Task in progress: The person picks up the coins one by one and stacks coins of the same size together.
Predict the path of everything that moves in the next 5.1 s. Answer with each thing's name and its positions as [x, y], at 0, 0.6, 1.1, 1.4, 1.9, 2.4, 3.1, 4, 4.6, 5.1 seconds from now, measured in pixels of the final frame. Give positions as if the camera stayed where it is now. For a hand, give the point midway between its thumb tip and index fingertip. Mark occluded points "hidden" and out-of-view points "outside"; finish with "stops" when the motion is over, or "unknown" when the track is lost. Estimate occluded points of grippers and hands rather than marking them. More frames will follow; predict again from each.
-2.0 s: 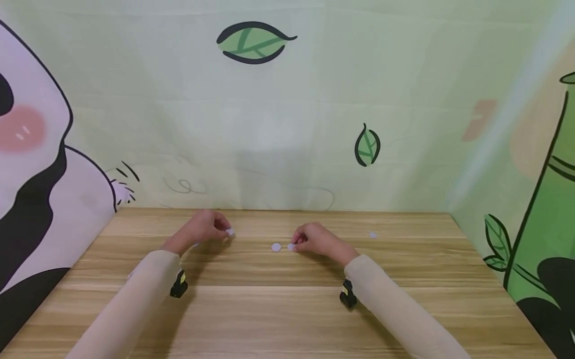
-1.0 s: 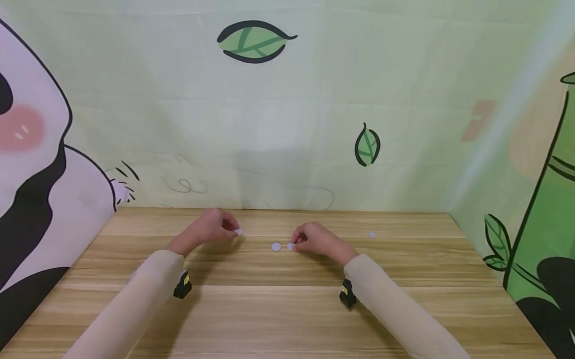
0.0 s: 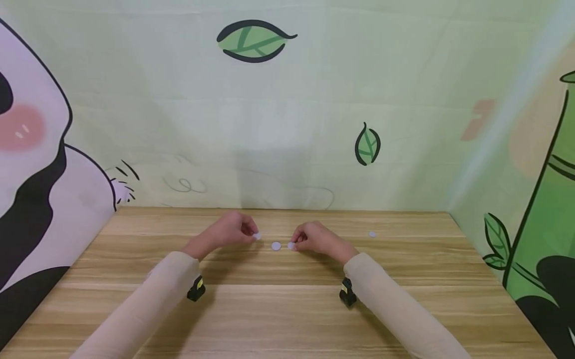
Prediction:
medium silver coin: [257, 236] [261, 238] [264, 239] [265, 239] [269, 239] [275, 240] [282, 241] [290, 243] stops
left hand: [255, 233] [259, 235] [262, 236] [263, 236] [266, 236] [272, 238] [279, 238] [286, 240] stops

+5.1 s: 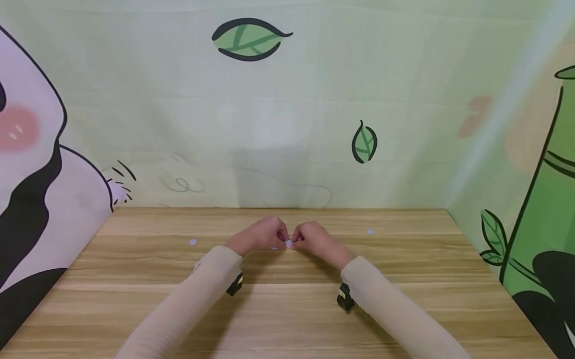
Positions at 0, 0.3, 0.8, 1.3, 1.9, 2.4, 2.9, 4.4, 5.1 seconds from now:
right hand: [289, 239] [290, 239] [289, 239] [290, 240] [291, 239] [294, 236] [326, 223] [361, 226] [359, 227]

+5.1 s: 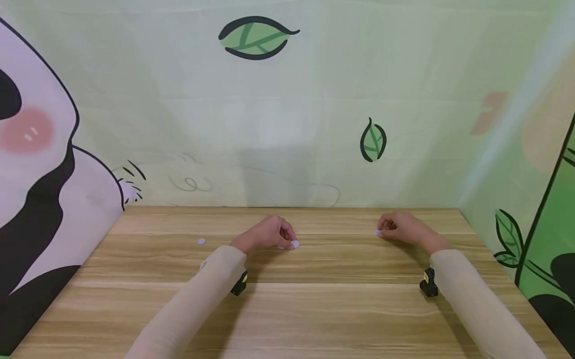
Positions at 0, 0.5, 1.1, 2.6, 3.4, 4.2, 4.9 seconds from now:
small silver coin: [379, 232] [377, 233] [381, 232] [382, 234] [370, 234] [364, 233] [354, 233]
right hand: [368, 228] [367, 227] [369, 228] [371, 230] [362, 230] [357, 230] [348, 230]

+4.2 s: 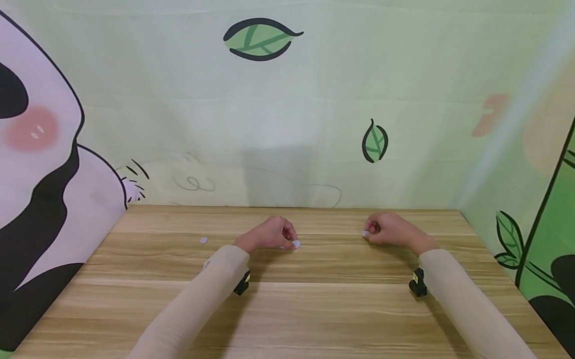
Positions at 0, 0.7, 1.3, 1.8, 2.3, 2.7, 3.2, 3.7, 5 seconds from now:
small silver coin: [366, 233] [355, 233] [347, 234] [341, 234] [336, 235] [332, 232] [327, 234] hidden [308, 244]
right hand: [358, 231] [349, 231] [341, 231] [335, 231] [330, 232] [328, 230] [324, 232] unknown

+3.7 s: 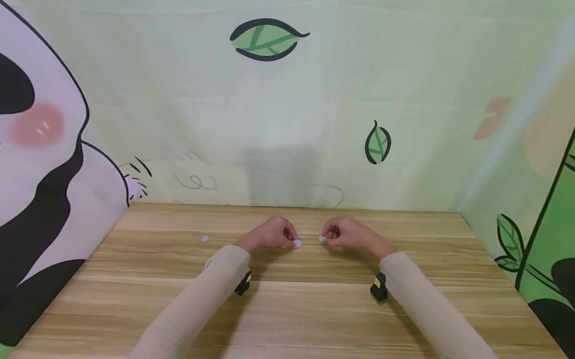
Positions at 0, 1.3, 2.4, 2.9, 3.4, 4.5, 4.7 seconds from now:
left hand: [292, 239] [293, 239] [293, 239] [289, 233] [240, 217] [209, 234] [210, 235]

